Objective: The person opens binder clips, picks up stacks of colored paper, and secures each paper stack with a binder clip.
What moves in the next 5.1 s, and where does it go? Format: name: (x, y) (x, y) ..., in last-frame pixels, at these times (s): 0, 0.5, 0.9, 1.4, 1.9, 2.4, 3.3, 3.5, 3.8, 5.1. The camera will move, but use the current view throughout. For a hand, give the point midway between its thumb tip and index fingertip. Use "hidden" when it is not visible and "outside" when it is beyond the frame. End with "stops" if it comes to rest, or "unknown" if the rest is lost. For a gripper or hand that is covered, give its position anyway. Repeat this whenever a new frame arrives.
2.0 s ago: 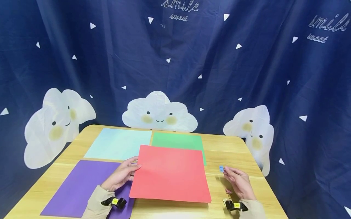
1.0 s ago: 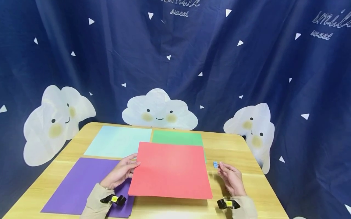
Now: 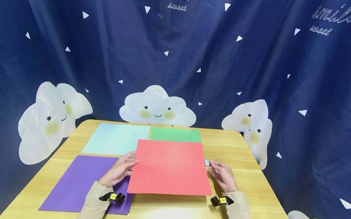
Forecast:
red paper stack: (169, 167) (170, 167) (170, 167) (170, 166) (170, 165) (170, 165) (171, 168) (172, 168) (172, 169) (175, 181)
blue binder clip: (207, 163) (205, 163) (204, 163) (204, 163) (203, 161) (205, 162) (206, 162) (206, 163) (207, 164) (208, 172)
left hand: (138, 157) (138, 157) (138, 157) (138, 157) (138, 156) (138, 155) (139, 158) (139, 158) (139, 159) (144, 170)
right hand: (210, 163) (208, 164) (207, 163) (206, 163) (204, 159) (199, 163) (201, 163) (203, 164) (203, 164) (206, 173)

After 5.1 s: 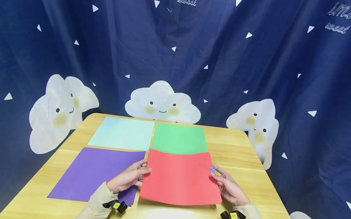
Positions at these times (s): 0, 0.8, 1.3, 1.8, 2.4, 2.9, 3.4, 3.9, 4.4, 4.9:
blue binder clip: (212, 170) (212, 175) (211, 177) stops
left hand: (148, 166) (147, 169) (143, 171) (141, 171) (139, 173) (135, 172) (128, 166) (114, 148) (103, 135) (98, 136)
right hand: (210, 170) (212, 177) (217, 179) (218, 180) (220, 181) (222, 180) (228, 174) (234, 171) (234, 180) (232, 188)

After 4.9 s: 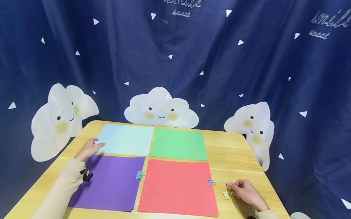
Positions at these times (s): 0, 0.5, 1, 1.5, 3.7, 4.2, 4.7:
right hand: (231, 189) (230, 190) (230, 188) (230, 184) stops

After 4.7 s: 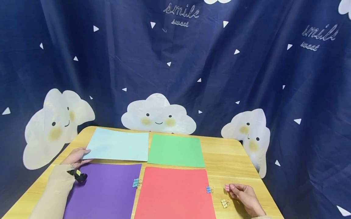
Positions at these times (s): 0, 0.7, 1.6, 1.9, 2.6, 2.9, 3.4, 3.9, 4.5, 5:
light blue paper stack: (118, 145) (118, 142) (125, 144) (128, 145) (135, 148) (137, 150) (142, 151) (145, 153) (150, 156) (154, 158)
pink binder clip: (227, 187) (228, 185) (226, 180) (225, 178) (219, 169) (217, 165) (208, 158) (198, 156) (191, 157) (190, 159)
right hand: (229, 188) (230, 187) (233, 182) (231, 180) (226, 171) (224, 166) (215, 160) (204, 158) (196, 160) (195, 161)

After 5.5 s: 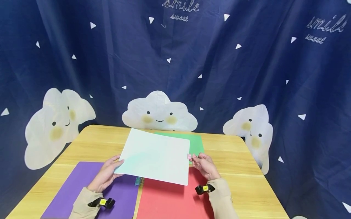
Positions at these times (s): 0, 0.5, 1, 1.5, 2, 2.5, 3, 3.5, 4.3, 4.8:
light blue paper stack: (156, 157) (157, 157) (157, 155) (158, 156) (158, 157) (153, 153) (142, 145) (133, 141) (122, 141) (119, 142)
pink binder clip: (190, 157) (189, 157) (189, 155) (190, 155) (190, 154) (186, 149) (175, 139) (165, 135) hidden hidden
left hand: (123, 158) (124, 159) (124, 159) (125, 159) (125, 158) (121, 153) (110, 146) (102, 141) (95, 139) (94, 139)
right hand: (196, 159) (195, 159) (191, 155) (187, 156) (188, 156) (184, 152) (173, 139) (163, 134) (150, 139) (145, 143)

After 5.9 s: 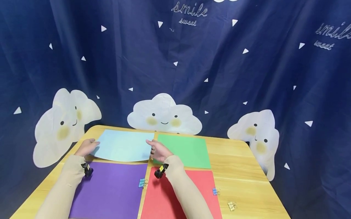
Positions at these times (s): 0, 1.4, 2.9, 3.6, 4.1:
yellow binder clip: (231, 206) (231, 206) (231, 206) (232, 204) (233, 194)
left hand: (93, 141) (118, 134) (144, 145) (159, 146) (162, 151)
right hand: (148, 142) (175, 144) (236, 196) (236, 208) (235, 195)

